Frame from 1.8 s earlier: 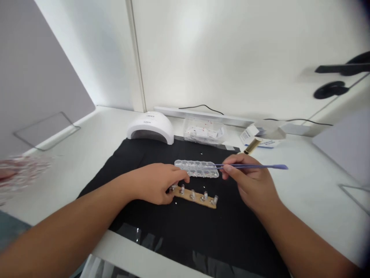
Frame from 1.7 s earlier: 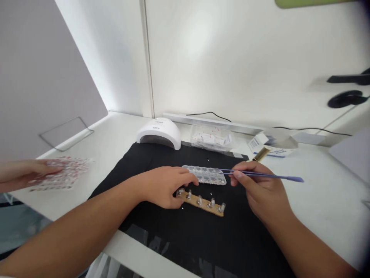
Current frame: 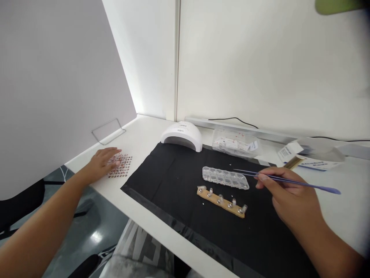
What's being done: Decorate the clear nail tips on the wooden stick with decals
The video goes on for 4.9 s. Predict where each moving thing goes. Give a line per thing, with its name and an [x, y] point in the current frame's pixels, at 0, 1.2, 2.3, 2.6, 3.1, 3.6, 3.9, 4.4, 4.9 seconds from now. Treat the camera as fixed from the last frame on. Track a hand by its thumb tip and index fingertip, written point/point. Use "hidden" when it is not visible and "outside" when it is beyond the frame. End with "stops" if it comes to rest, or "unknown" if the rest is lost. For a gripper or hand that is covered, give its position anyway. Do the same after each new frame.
purple tweezers: [284, 181] [290, 179] [292, 179] [292, 180] [287, 178] stops
stack of nail decal sheets: [119, 165] [104, 185] [101, 174] [152, 189] [188, 154] [186, 160] [188, 160] [186, 161] [185, 160]
left hand: [119, 161]/[121, 151] [94, 194]/[106, 187] [92, 179]/[95, 175] [142, 188]/[149, 185] [171, 154]/[176, 154] [181, 172]/[181, 168] [178, 162]/[181, 163] [179, 161]/[173, 163] [177, 169]/[171, 171]

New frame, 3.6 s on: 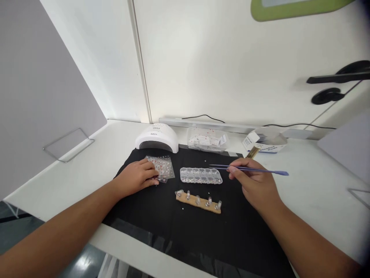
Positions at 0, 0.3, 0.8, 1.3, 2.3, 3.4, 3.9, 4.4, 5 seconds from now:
stack of nail decal sheets: [159, 168] [160, 168] [159, 168] [157, 168] [145, 169] [144, 175] stops
single clear nail decal sheet: hidden hidden hidden hidden [163, 168] [166, 169] [167, 169] [166, 166] [170, 159]
left hand: [159, 180]/[159, 174] [153, 169]/[158, 169] [155, 168]/[150, 170] [153, 177]/[148, 180] [140, 169]/[143, 168] [162, 177]/[173, 156] [164, 176]/[175, 161] [165, 173]/[168, 164] [172, 150]/[173, 154]

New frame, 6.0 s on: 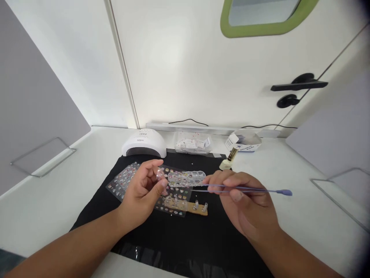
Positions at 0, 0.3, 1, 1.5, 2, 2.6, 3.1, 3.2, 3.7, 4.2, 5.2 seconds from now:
purple tweezers: [240, 189] [231, 205] [235, 217] [230, 210] [224, 200] [224, 199] [227, 202] [228, 203] [234, 209] stops
single clear nail decal sheet: [175, 192] [182, 199] [183, 211] [184, 213] [183, 212] [183, 206] [183, 210] [183, 215] [187, 220] [188, 221] [187, 228]
left hand: [165, 179]/[162, 163] [169, 187]/[167, 175] [175, 198]/[176, 183] [174, 195]/[175, 187] [176, 190]/[175, 181] [177, 191]/[175, 185] [178, 194]/[177, 190] [179, 197]/[178, 191] [180, 207]/[181, 206] [181, 210]/[182, 207] [183, 218]/[184, 217]
right hand: [232, 190]/[228, 185] [223, 209]/[216, 204] [212, 215]/[210, 206] [213, 210]/[208, 202] [209, 197]/[206, 194] [208, 196]/[205, 192] [210, 198]/[207, 194] [210, 199]/[206, 195] [219, 208]/[212, 204] [220, 211]/[212, 206] [220, 215]/[211, 210]

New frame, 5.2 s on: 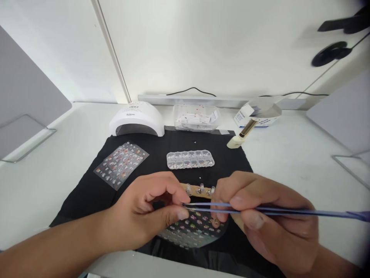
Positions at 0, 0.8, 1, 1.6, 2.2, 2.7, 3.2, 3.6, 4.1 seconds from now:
single clear nail decal sheet: [192, 227] [195, 238] [195, 238] [192, 238] [191, 240] [191, 243] [190, 245] stops
left hand: [186, 210]/[186, 210] [189, 221]/[188, 220] [189, 220]/[189, 222] [189, 220]/[188, 224] [189, 217]/[188, 223] [189, 218]/[189, 224] stops
right hand: [246, 213]/[234, 209] [248, 211]/[237, 210] [250, 216]/[237, 213] [250, 218]/[234, 216] [241, 219]/[226, 225] [246, 220]/[231, 220] [247, 221]/[232, 220] [247, 220]/[233, 223] [245, 221]/[231, 225]

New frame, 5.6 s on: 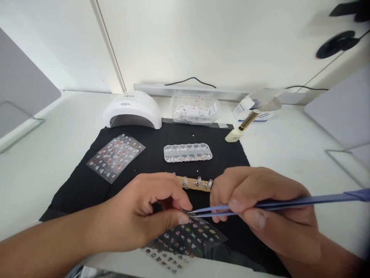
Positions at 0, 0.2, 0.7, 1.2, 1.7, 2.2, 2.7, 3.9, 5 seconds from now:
purple tweezers: [279, 204] [279, 204] [276, 196] [276, 196] [276, 195] [278, 185] [257, 160] [245, 170] [247, 168]
single clear nail decal sheet: [184, 242] [184, 243] [183, 243] [182, 245] [181, 243] [165, 211] [144, 145] stops
left hand: [187, 212]/[186, 219] [187, 213]/[187, 218] [186, 213]/[184, 207] [185, 214]/[184, 216] [186, 213]/[185, 211] [171, 179]/[167, 175] [137, 132]/[133, 125] [174, 177]/[172, 185] [173, 178]/[174, 181]
right hand: [245, 213]/[229, 216] [245, 210]/[229, 213] [241, 207]/[226, 201] [242, 206]/[227, 198] [241, 201]/[227, 197] [249, 183]/[238, 182] [224, 154]/[224, 156] [216, 170]/[209, 170] [226, 166]/[220, 171]

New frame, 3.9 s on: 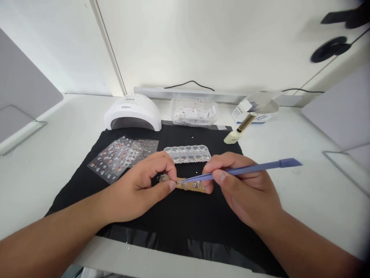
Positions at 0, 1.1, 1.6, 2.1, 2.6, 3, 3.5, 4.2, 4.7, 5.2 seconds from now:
purple tweezers: [240, 171] [242, 169] [244, 170] [241, 168] [240, 166] [238, 165] [236, 171] [218, 177] [211, 173] [213, 166]
left hand: [173, 178]/[172, 185] [172, 179]/[173, 182] [171, 178]/[173, 180] [149, 179]/[169, 172] [158, 180]/[172, 174] [159, 177]/[172, 173] [161, 177]/[172, 172] [161, 183]/[167, 172] [163, 185]/[163, 176] [162, 181]/[164, 177]
right hand: [213, 170]/[207, 171] [223, 167]/[217, 172] [222, 166]/[215, 167] [220, 165]/[214, 165] [214, 163]/[212, 164] [214, 161]/[210, 163] [206, 166]/[202, 168] [190, 172]/[185, 176] [187, 171]/[182, 172] [192, 168]/[189, 165]

